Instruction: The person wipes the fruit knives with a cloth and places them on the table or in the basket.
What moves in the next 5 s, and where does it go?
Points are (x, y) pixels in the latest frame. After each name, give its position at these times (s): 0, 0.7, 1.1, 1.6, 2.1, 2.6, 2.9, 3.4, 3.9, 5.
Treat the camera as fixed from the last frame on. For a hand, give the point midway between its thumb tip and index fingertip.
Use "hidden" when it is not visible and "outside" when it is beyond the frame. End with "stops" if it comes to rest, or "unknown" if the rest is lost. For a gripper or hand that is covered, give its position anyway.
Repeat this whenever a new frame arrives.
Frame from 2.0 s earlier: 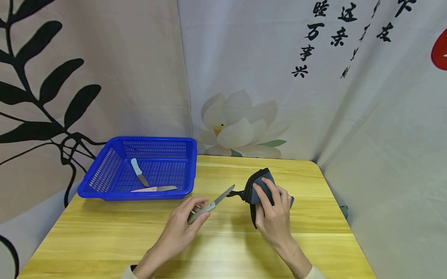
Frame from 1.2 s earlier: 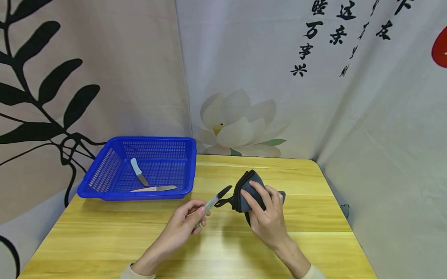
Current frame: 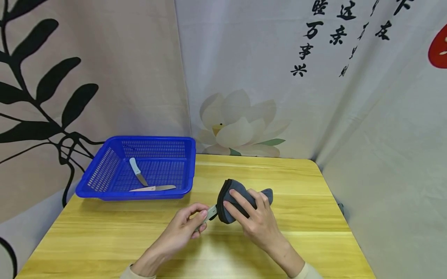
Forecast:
dark gray cloth with black trim: (239, 202) (251, 193) (250, 194) (236, 205) (245, 199) (249, 196) (255, 192) (242, 201) (235, 205) (255, 192)
right hand: (230, 204) (243, 196) (239, 198) (228, 209) (236, 204) (240, 201) (246, 197) (232, 205) (229, 211) (245, 196)

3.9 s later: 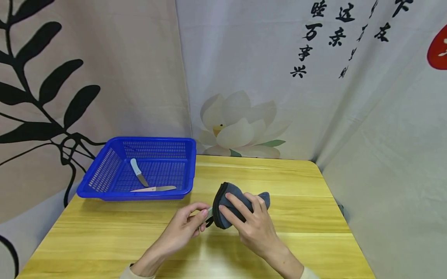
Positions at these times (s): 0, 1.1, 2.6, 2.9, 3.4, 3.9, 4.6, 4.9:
dark gray cloth with black trim: (235, 205) (254, 193) (237, 204) (242, 200) (247, 198) (257, 192) (236, 206) (233, 206)
right hand: (229, 211) (245, 197) (230, 209) (234, 206) (237, 203) (247, 196) (227, 208) (226, 211)

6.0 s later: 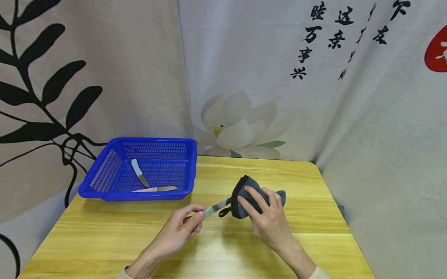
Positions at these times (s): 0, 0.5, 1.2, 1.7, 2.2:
green-handled fruit knife: (212, 210) (197, 201) (157, 173) (154, 166) (157, 165)
dark gray cloth with black trim: (252, 198) (261, 199) (285, 206) (302, 209) (312, 209)
left hand: (203, 214) (189, 204) (150, 177) (147, 169) (151, 167)
right hand: (241, 202) (250, 202) (273, 208) (288, 212) (298, 210)

